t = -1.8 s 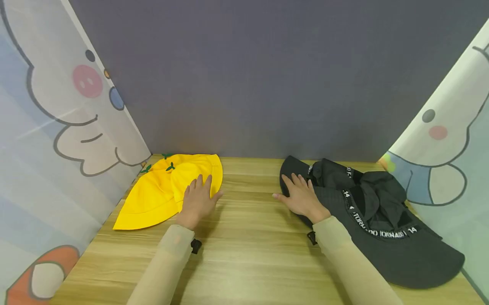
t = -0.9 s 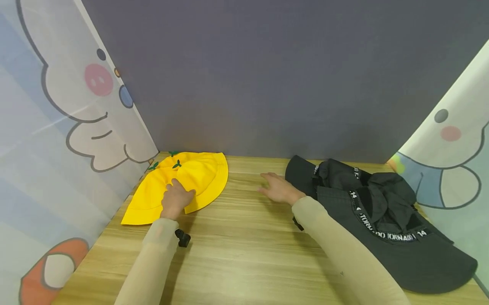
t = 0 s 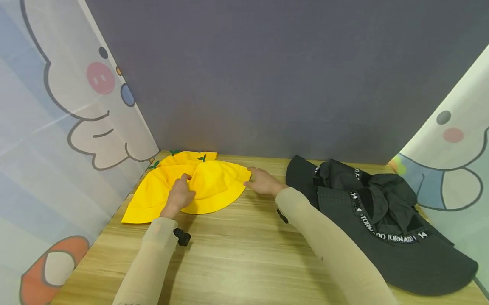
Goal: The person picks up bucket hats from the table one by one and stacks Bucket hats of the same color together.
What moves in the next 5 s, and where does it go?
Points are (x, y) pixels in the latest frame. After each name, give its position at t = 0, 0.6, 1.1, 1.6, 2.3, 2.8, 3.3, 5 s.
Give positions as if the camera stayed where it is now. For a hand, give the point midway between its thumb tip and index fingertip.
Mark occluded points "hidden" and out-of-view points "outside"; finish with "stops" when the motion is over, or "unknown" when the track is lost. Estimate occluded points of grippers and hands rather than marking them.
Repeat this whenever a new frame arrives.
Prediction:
yellow bucket hat with green sprout: (214, 185) (227, 189) (245, 193) (263, 214) (270, 244) (267, 245) stops
left hand: (189, 187) (199, 185) (218, 184) (236, 202) (245, 234) (246, 234) (240, 226) unknown
right hand: (245, 177) (250, 180) (271, 184) (291, 209) (302, 240) (282, 254) stops

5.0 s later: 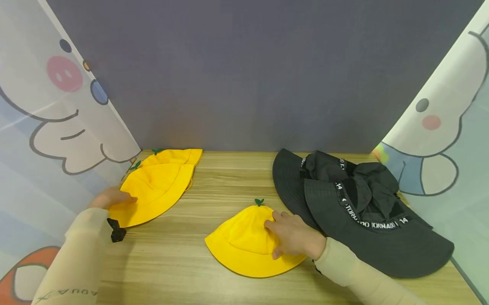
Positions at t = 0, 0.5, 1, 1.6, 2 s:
yellow bucket hat with green sprout: hidden (151, 194) (151, 186) (169, 167) (183, 164)

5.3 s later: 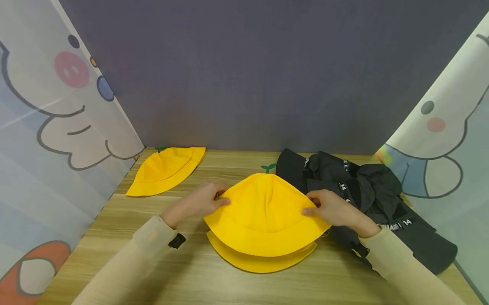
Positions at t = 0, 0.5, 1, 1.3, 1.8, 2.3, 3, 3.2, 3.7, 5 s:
yellow bucket hat with green sprout: (267, 215) (264, 232) (261, 232) (259, 232) stops
yellow bucket hat with green sprout: (165, 170) (165, 170) (165, 170) (165, 170) (165, 170) (165, 170) (165, 170) (165, 170) (173, 167) (189, 176)
left hand: (228, 205) (224, 222) (225, 226) (225, 227) (225, 226) (222, 209) (179, 159) (166, 155) (138, 165) (156, 189)
right hand: (304, 213) (301, 229) (297, 230) (284, 233) (276, 247) stops

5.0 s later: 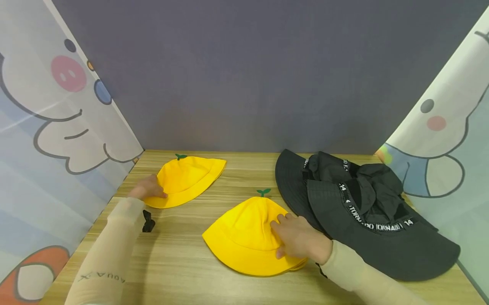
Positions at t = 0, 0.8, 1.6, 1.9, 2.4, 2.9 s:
yellow bucket hat with green sprout: (186, 180) (209, 188) (212, 189) (213, 189) (216, 188) (218, 175)
left hand: (155, 192) (180, 191) (185, 195) (185, 193) (185, 191) (184, 177)
right hand: (275, 249) (267, 216) (244, 176) (242, 182) (242, 179) (247, 170)

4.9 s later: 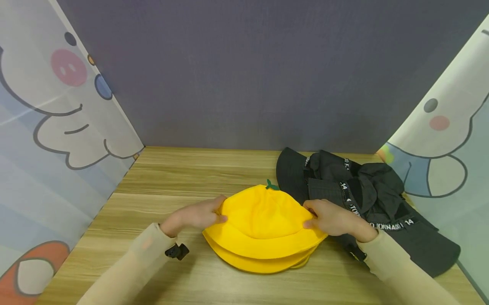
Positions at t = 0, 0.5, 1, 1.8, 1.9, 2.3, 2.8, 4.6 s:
yellow bucket hat with green sprout: (262, 265) (262, 265) (262, 265) (255, 266) (256, 265) (245, 253) (227, 236) hidden
yellow bucket hat with green sprout: (264, 222) (265, 229) (263, 230) (254, 229) (254, 229) (238, 221) (220, 208) (175, 179)
left hand: (227, 212) (227, 225) (228, 226) (260, 243) (260, 243) (243, 233) (223, 215) (174, 182)
right hand: (305, 226) (303, 236) (297, 230) (277, 247) (276, 246) (281, 229) (328, 211) (413, 226)

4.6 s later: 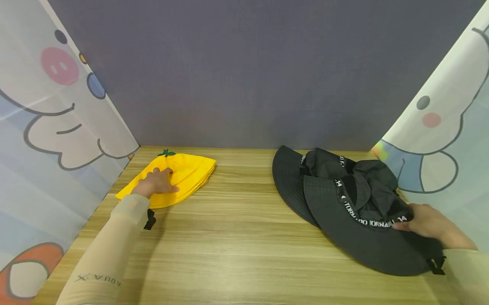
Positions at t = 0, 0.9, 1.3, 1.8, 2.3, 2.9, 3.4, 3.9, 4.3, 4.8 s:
black bucket hat with lettered band: (371, 220) (353, 213) (335, 211) (318, 213) (307, 214) (279, 210) (259, 216) (254, 227) (252, 231) (251, 235)
left hand: (170, 181) (216, 173) (252, 173) (269, 189) (256, 188) (227, 186) (209, 196) (204, 207) (216, 216) (220, 228)
right hand: (407, 222) (388, 209) (368, 204) (349, 201) (346, 207) (328, 201) (306, 202) (298, 215) (289, 225) (289, 228)

